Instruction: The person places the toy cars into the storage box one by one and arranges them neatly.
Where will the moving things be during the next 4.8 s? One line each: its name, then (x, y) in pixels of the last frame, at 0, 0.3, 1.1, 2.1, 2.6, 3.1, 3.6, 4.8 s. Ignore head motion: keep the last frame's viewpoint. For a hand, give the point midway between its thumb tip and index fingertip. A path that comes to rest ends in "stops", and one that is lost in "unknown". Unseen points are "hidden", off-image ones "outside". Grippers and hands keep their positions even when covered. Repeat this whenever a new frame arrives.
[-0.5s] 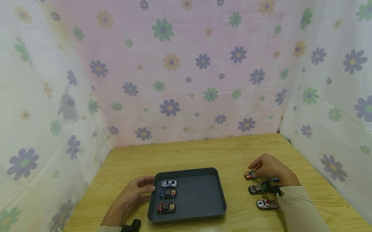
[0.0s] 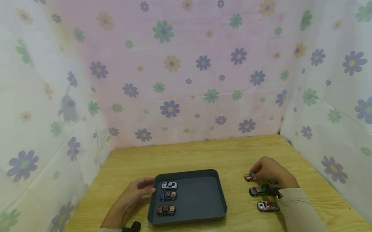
red and yellow toy car: (252, 177) (251, 177) (248, 173) (230, 164) (220, 165) (211, 167) (204, 172) (192, 182)
right hand: (249, 176) (247, 177) (244, 173) (226, 164) (216, 165) (207, 167) (200, 172) (188, 182)

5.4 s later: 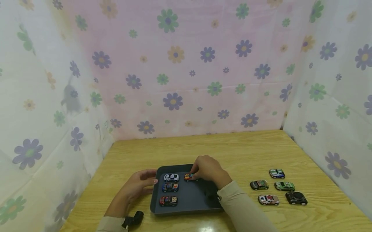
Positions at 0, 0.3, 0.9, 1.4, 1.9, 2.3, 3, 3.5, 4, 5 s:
dark green patterned toy car: (259, 185) (259, 185) (259, 185) (259, 185) (259, 185) (259, 185) (259, 185) (260, 185) (257, 181) (236, 173)
right hand: (187, 177) (187, 178) (188, 176) (192, 173) (201, 170) (216, 170) (246, 178) (251, 183) (249, 181) (230, 175)

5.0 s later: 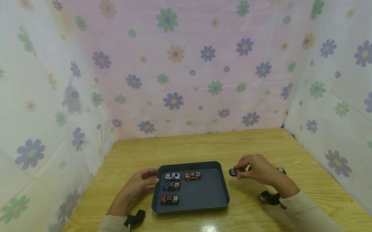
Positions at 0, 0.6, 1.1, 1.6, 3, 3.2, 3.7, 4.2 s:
dark green patterned toy car: (237, 172) (224, 171) (212, 173) (205, 176) (194, 185) stops
right hand: (231, 173) (218, 173) (207, 174) (199, 177) (188, 185) stops

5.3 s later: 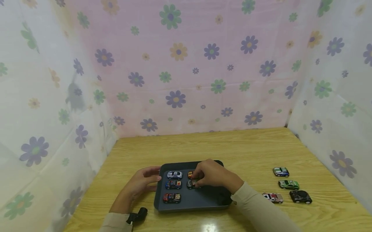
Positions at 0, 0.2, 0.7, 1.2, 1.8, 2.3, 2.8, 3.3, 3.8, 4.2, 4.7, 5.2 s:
white and red toy car: (273, 198) (273, 198) (273, 198) (273, 198) (272, 198) (270, 198) (270, 197) (268, 198) (258, 187) (248, 176) (231, 171) (218, 176)
right hand: (190, 183) (193, 180) (213, 175) (247, 179) (265, 196) (264, 198) (263, 199) (261, 198) (252, 189) (243, 179) (226, 174) (212, 177)

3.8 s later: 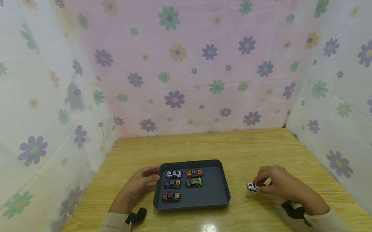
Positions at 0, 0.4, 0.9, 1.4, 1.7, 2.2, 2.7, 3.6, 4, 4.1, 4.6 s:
white and red toy car: (256, 187) (245, 176) (228, 171) (215, 175) (212, 179) (204, 182) (200, 187) (195, 193) stops
right hand: (250, 188) (241, 178) (224, 173) (210, 176) (206, 180) (199, 183) (195, 187) (190, 193) stops

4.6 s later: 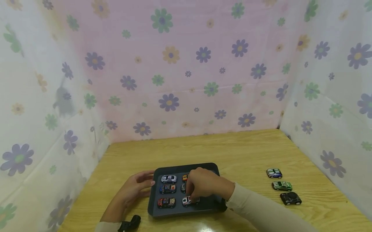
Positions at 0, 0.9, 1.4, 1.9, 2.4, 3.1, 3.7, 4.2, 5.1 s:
white, green and blue toy car: (274, 173) (274, 173) (274, 173) (274, 173) (274, 173) (274, 173) (269, 173) (269, 173) (263, 172)
right hand: (185, 199) (221, 168) (247, 160) (268, 162) (277, 166) (276, 171) (273, 168) (266, 172) (259, 171)

